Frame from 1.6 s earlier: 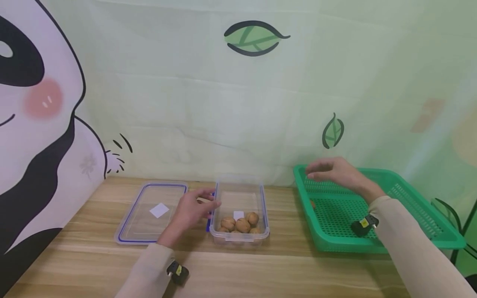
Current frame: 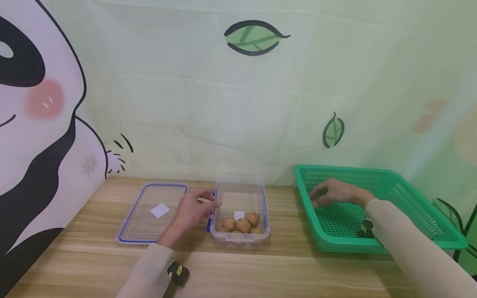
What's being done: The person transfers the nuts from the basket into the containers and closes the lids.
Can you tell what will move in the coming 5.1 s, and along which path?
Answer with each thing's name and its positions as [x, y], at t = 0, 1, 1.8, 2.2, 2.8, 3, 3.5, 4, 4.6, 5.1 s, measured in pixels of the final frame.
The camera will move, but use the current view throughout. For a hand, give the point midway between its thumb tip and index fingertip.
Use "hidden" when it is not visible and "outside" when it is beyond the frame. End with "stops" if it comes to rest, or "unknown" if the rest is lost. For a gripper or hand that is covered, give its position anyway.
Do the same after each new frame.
brown walnut: [315, 204] [314, 202] [315, 178] [307, 172] [284, 177] [274, 181] [248, 199] [237, 214] [234, 224] [232, 225]
right hand: [303, 197] [304, 195] [306, 174] [299, 169] [280, 174] [270, 178] [246, 194] [235, 208] [231, 217] [230, 218]

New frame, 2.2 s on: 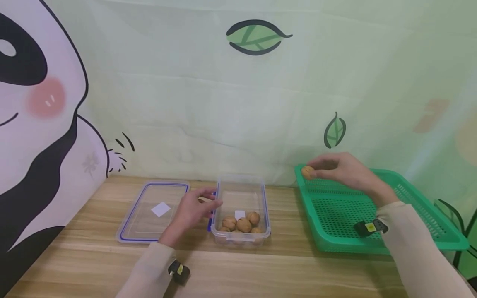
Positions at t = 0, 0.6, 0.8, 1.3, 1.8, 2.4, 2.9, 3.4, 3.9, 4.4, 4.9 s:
brown walnut: [308, 172] [286, 177] [275, 181] [249, 199] [238, 213] [235, 223] stops
left hand: [218, 192] [218, 192] [218, 192] [218, 192] [218, 192] [218, 192] [218, 192] [218, 192] [211, 176] [190, 170] [164, 175]
right hand: [300, 169] [281, 174] [271, 178] [247, 194] [236, 207] [232, 216] [231, 217] [232, 209] [226, 195] [207, 183] [183, 190]

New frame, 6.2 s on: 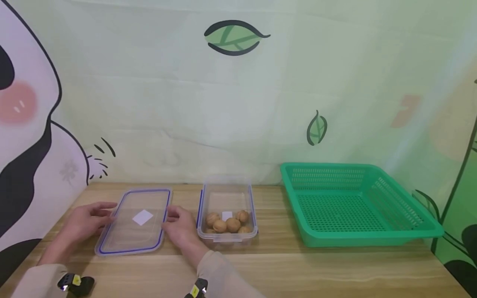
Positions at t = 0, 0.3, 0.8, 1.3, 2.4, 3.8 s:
clear plastic lid with blue rim: [137, 220] [135, 223] [131, 216] [137, 202] [181, 181] [231, 172]
left hand: [123, 207] [121, 208] [118, 198] [119, 183] [154, 166] [201, 170]
right hand: [168, 212] [168, 212] [164, 206] [172, 193] [213, 168] [255, 173]

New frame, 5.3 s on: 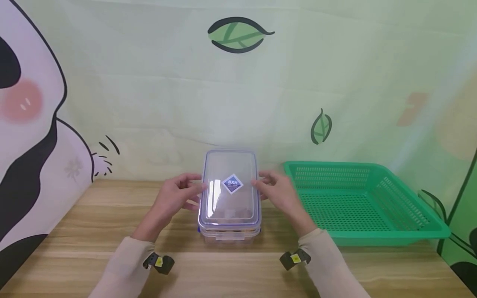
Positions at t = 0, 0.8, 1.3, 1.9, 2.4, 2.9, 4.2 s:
clear plastic lid with blue rim: [230, 190] [230, 198] [230, 202] stops
left hand: [205, 179] [206, 188] [207, 191] [207, 193] [206, 193] stops
right hand: [251, 174] [250, 184] [249, 187] [249, 190] stops

